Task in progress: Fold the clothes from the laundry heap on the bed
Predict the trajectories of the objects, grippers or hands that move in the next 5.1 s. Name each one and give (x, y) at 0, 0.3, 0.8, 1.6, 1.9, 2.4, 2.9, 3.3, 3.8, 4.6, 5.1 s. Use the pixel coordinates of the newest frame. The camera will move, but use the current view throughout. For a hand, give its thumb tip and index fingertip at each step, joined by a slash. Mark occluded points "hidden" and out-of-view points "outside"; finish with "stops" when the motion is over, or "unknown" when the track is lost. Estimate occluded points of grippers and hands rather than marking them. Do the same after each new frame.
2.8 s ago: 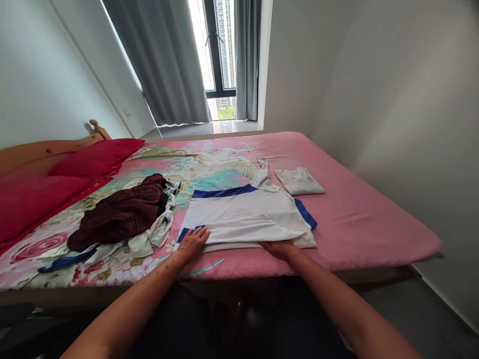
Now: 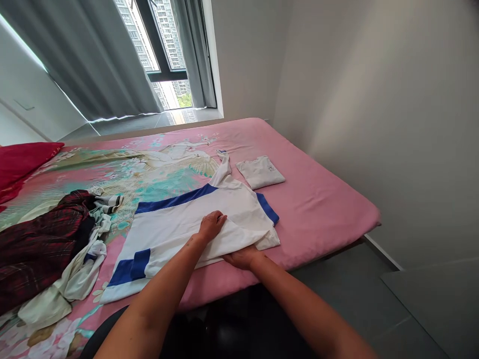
left hand: (225, 216)/(224, 219) (224, 216)/(223, 219) (224, 216)/(223, 220) (222, 234)/(227, 222) (222, 236)/(226, 222) (159, 274)/(167, 254) (150, 290)/(156, 265) (148, 287)/(158, 275) (149, 278)/(156, 275) (145, 277)/(151, 273) (167, 264)/(181, 263)
right hand: (219, 253)/(215, 233) (237, 261)/(238, 240) (263, 239)/(257, 235) (269, 237)/(270, 239) (254, 237)/(250, 236) (229, 249)/(225, 234) (215, 254)/(212, 239) (216, 257)/(213, 243) (224, 262)/(219, 259) (223, 256)/(219, 254) (200, 249)/(191, 248)

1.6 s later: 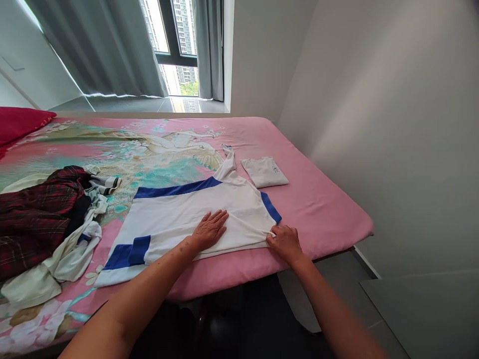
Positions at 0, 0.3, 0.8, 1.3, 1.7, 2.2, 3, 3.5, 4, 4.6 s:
left hand: (225, 227)/(231, 216) (225, 229)/(230, 215) (159, 261)/(168, 241) (149, 275)/(156, 251) (147, 272)/(157, 261) (149, 264)/(155, 261) (145, 262)/(151, 259) (170, 251)/(183, 251) (172, 260)/(179, 236) (166, 205)/(170, 196)
right hand: (272, 235)/(273, 237) (259, 233)/(255, 232) (231, 242)/(228, 227) (217, 246)/(214, 231) (218, 249)/(215, 235) (226, 254)/(221, 251) (226, 248)/(221, 246) (205, 239)/(196, 237) (202, 244)/(203, 225) (220, 202)/(218, 197)

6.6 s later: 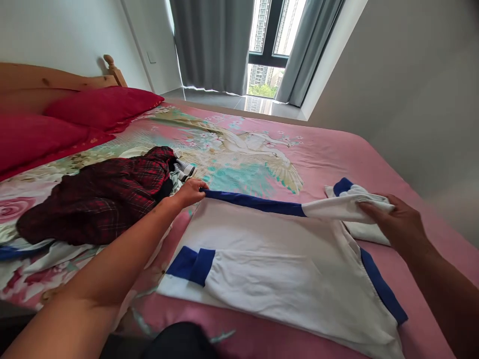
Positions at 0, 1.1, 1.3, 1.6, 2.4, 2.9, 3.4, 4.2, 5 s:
white long-sleeved shirt with blue trim: (273, 254) (268, 275) (271, 270) (264, 261) (263, 262) (267, 267) (256, 259) stops
left hand: (203, 193)/(208, 193) (212, 248)/(218, 232) (210, 245)/(213, 235) (211, 229)/(217, 221) (213, 225)/(209, 211) (198, 223)/(199, 211) (203, 223)/(204, 212) (203, 221)/(202, 210) (207, 225)/(206, 212)

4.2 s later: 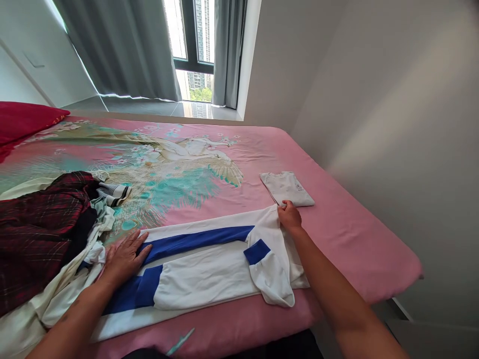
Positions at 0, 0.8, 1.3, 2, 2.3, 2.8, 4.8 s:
white long-sleeved shirt with blue trim: (208, 259) (209, 259) (213, 262) (227, 260) (223, 258) (227, 260) (227, 259)
left hand: (147, 245)/(146, 234) (152, 247)/(150, 234) (150, 249)/(147, 235) (115, 316)/(129, 296) (129, 290)/(140, 275) (128, 288)/(133, 281) (147, 261)/(154, 253)
right hand: (277, 207)/(278, 202) (280, 217)/(282, 214) (264, 218)/(264, 210) (313, 290)/(309, 279) (290, 280)/(284, 268) (299, 300)/(294, 287) (241, 245)/(238, 240)

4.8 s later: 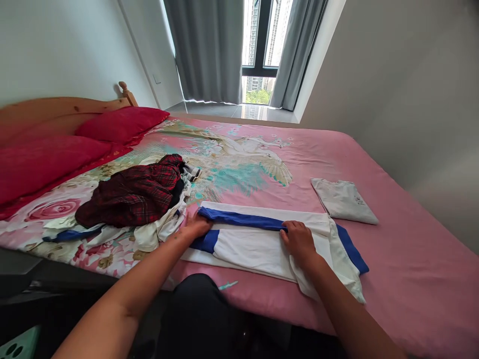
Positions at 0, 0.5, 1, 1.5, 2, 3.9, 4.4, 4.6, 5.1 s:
left hand: (212, 219)/(216, 217) (197, 234)/(200, 230) (196, 236)/(203, 233) (198, 234)/(202, 233) (199, 230)/(201, 227) unknown
right hand: (284, 231)/(282, 227) (272, 240)/(266, 232) (274, 245)/(269, 241) (275, 251)/(272, 247) (276, 247)/(272, 243) (226, 213)/(225, 210) (250, 219)/(247, 213) (243, 226)/(240, 219) (238, 230)/(236, 220)

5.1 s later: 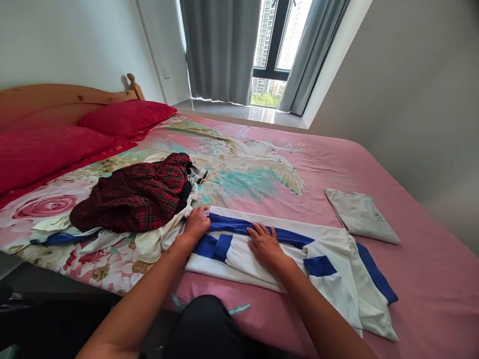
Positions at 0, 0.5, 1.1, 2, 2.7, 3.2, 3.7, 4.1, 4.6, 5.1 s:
white long-sleeved shirt with blue trim: (283, 250) (281, 248) (321, 268) (318, 286) (303, 270) (314, 272) (299, 255) (294, 252) (294, 257) (299, 267)
left hand: (208, 217)/(211, 210) (228, 223)/(227, 214) (338, 342)/(355, 306) outside outside (333, 355)/(344, 339) (327, 297)/(330, 280) (318, 276)/(316, 254) (315, 343)/(306, 336) outside
right hand: (250, 241)/(246, 228) (341, 271)/(337, 258) outside/(371, 355) outside outside outside (360, 288)/(350, 267) (355, 288)/(346, 267) outside outside

